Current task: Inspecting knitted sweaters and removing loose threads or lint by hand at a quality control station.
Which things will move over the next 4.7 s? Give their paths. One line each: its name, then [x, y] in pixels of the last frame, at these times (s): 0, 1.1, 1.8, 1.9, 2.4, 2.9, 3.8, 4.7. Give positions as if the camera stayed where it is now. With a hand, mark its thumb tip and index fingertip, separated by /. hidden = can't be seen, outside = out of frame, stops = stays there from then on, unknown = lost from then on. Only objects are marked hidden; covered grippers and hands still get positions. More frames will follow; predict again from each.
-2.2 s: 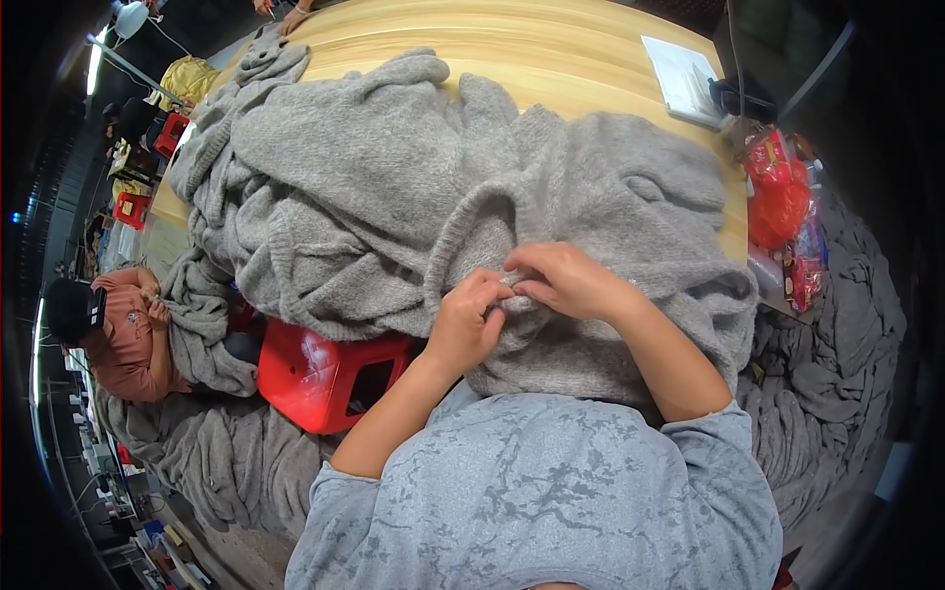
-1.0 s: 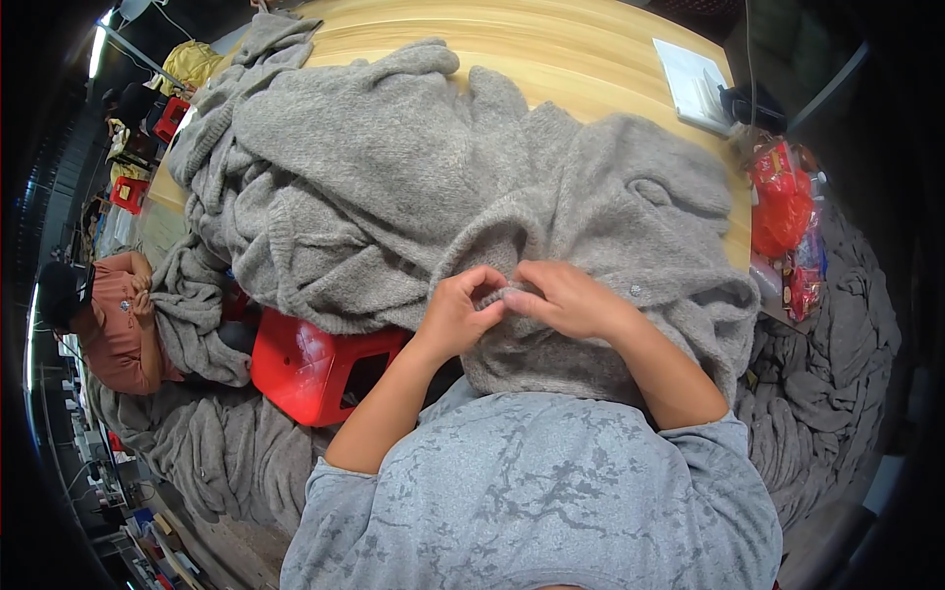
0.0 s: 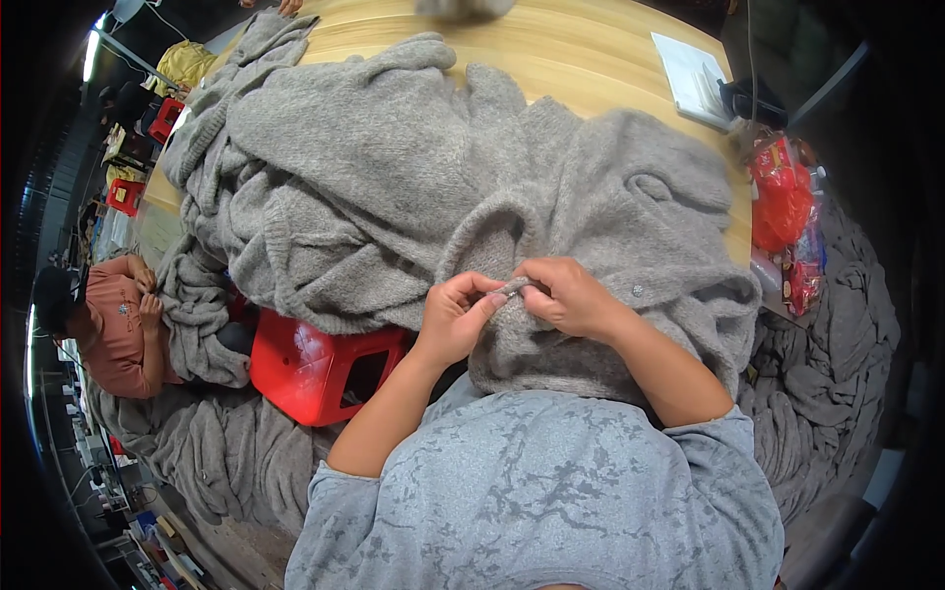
left hand: [501, 296]/[503, 291] [477, 261]/[495, 254] [460, 276]/[468, 243] [439, 267]/[445, 227] [452, 245]/[460, 212] [498, 273]/[504, 263] [501, 297]/[505, 285] [506, 284]/[516, 266]
right hand: [527, 290]/[521, 287] [536, 316]/[548, 282] [577, 292]/[579, 263] [601, 294]/[599, 266] [596, 293]/[599, 257] [525, 284]/[531, 270] [532, 283]/[528, 267] [519, 272]/[523, 276]

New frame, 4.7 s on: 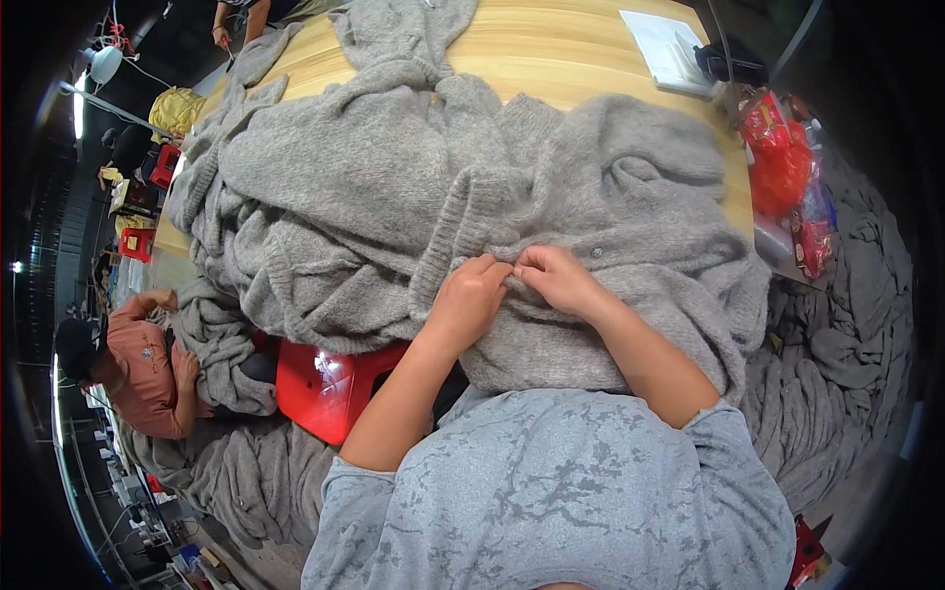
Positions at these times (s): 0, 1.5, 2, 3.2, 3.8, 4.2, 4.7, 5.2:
left hand: [501, 287]/[509, 269] [494, 270]/[499, 261] [497, 273]/[501, 264] [495, 281]/[503, 278] [498, 285]/[497, 275] [554, 285]/[555, 275] [556, 282]/[550, 291] [550, 314]/[545, 306]
right hand: [513, 274]/[519, 278] [524, 262]/[518, 257] [521, 267]/[521, 266] [522, 283]/[525, 280] [561, 294]/[570, 281] [571, 298]/[577, 286] [563, 296]/[566, 286] [567, 307]/[565, 296]

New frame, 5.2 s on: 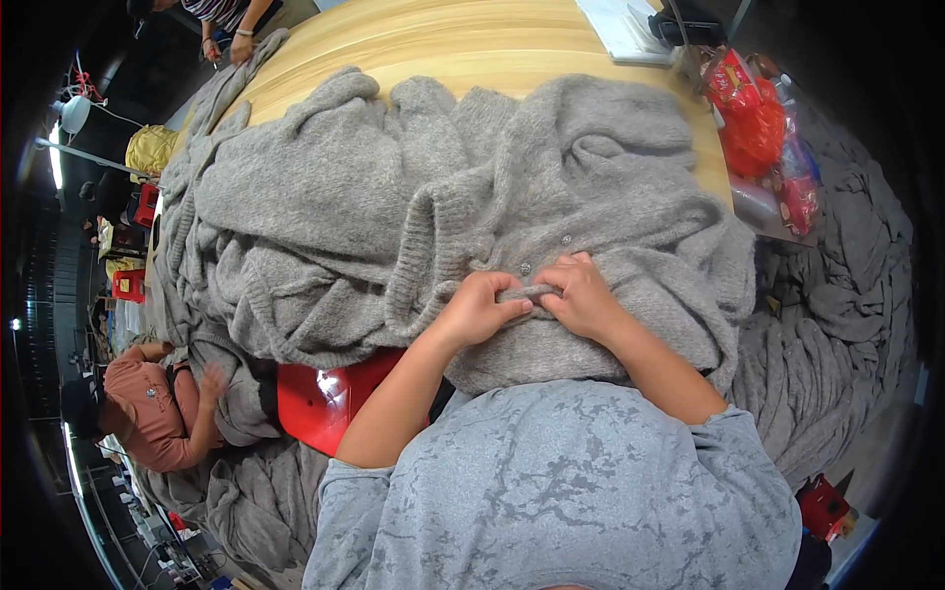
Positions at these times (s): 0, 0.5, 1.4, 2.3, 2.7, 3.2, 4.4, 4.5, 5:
left hand: [528, 306]/[522, 298] [518, 295]/[519, 282] [518, 282]/[522, 264] [519, 278]/[523, 268] [520, 270]/[517, 275] [520, 285]/[512, 284] [517, 287]/[517, 291] [517, 287]/[517, 290] [529, 287]/[523, 281]
right hand: [544, 296]/[540, 285] [532, 269]/[531, 261] [536, 281]/[537, 267] [540, 279]/[541, 273] [540, 278]/[543, 274] [542, 279]/[540, 274] [537, 285]/[538, 281] [536, 286]/[538, 281] [528, 266]/[535, 283]

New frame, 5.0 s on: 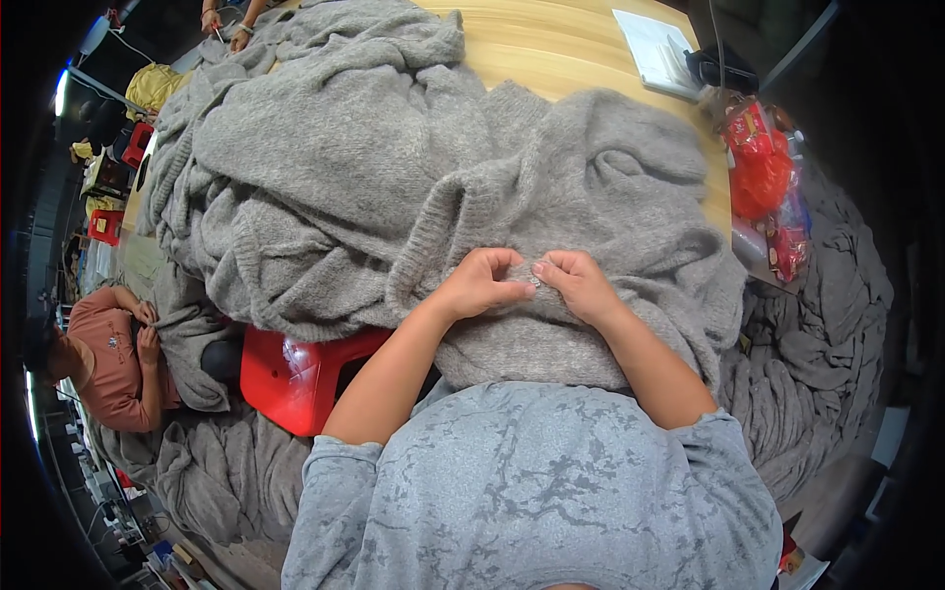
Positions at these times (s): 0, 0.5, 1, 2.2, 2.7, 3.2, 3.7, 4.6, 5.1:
grey knitted buttoned cardigan: [573, 233] [574, 235] [570, 234] [584, 238] [598, 238] [599, 239] [600, 236] [614, 247] [603, 248]
left hand: [531, 286]/[526, 279] [531, 299]/[521, 286] [531, 287]/[526, 285] [519, 296]/[514, 277] [562, 278]/[561, 269] [571, 284]/[563, 293] [557, 300]/[564, 287] [542, 285]/[557, 266] [549, 287]/[557, 274]
right hand: [533, 266]/[537, 283] [527, 277]/[539, 283] [527, 276]/[533, 287] [564, 293]/[573, 279] [597, 288]/[604, 276] [570, 295]/[576, 288] [577, 271]/[575, 265] [557, 275]/[559, 278] [565, 292]/[568, 283]

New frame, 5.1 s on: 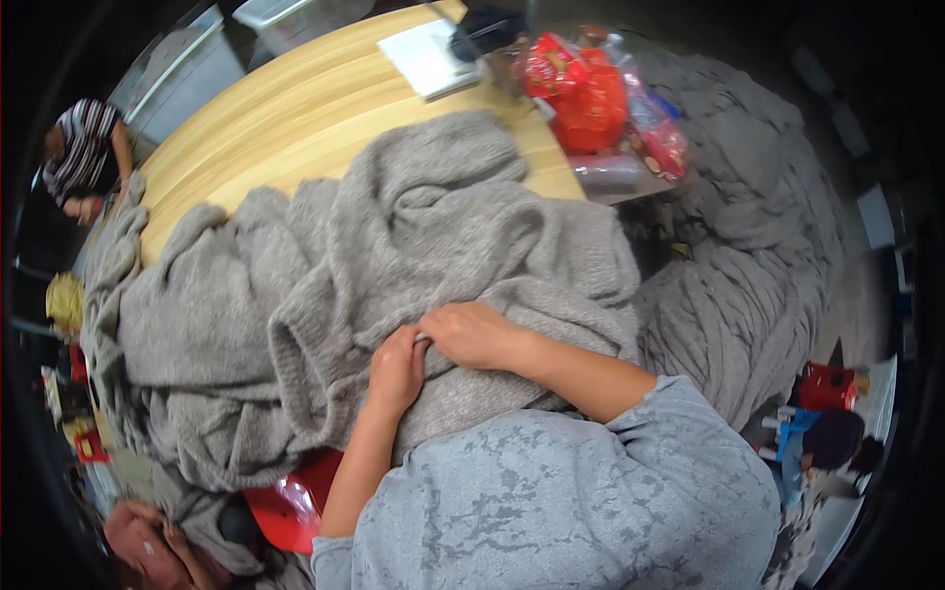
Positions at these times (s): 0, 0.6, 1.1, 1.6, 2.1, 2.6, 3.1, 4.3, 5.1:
grey knitted buttoned cardigan: [450, 280] [424, 285] [420, 289] [414, 302] [408, 316] [341, 392] [714, 174] hidden hidden
grey knitted buttoned cardigan: [207, 317] [207, 317] [207, 317] [207, 317] [207, 317] [207, 317] [207, 317] [207, 317] [179, 115]
left hand: [422, 342]/[422, 327] [423, 336]/[431, 327] [430, 346]/[437, 346] [437, 340]/[433, 352] [338, 382]/[312, 367] [219, 505]/[220, 508] [267, 376]/[272, 369] [322, 339]/[291, 301] [57, 365]/[53, 353]
right hand: [435, 341]/[434, 331] [440, 329]/[441, 323] [448, 335]/[450, 334] [432, 337]/[440, 341] [471, 359]/[423, 311] [391, 468]/[330, 423] [843, 168]/[846, 185] [626, 237]/[626, 225] unknown

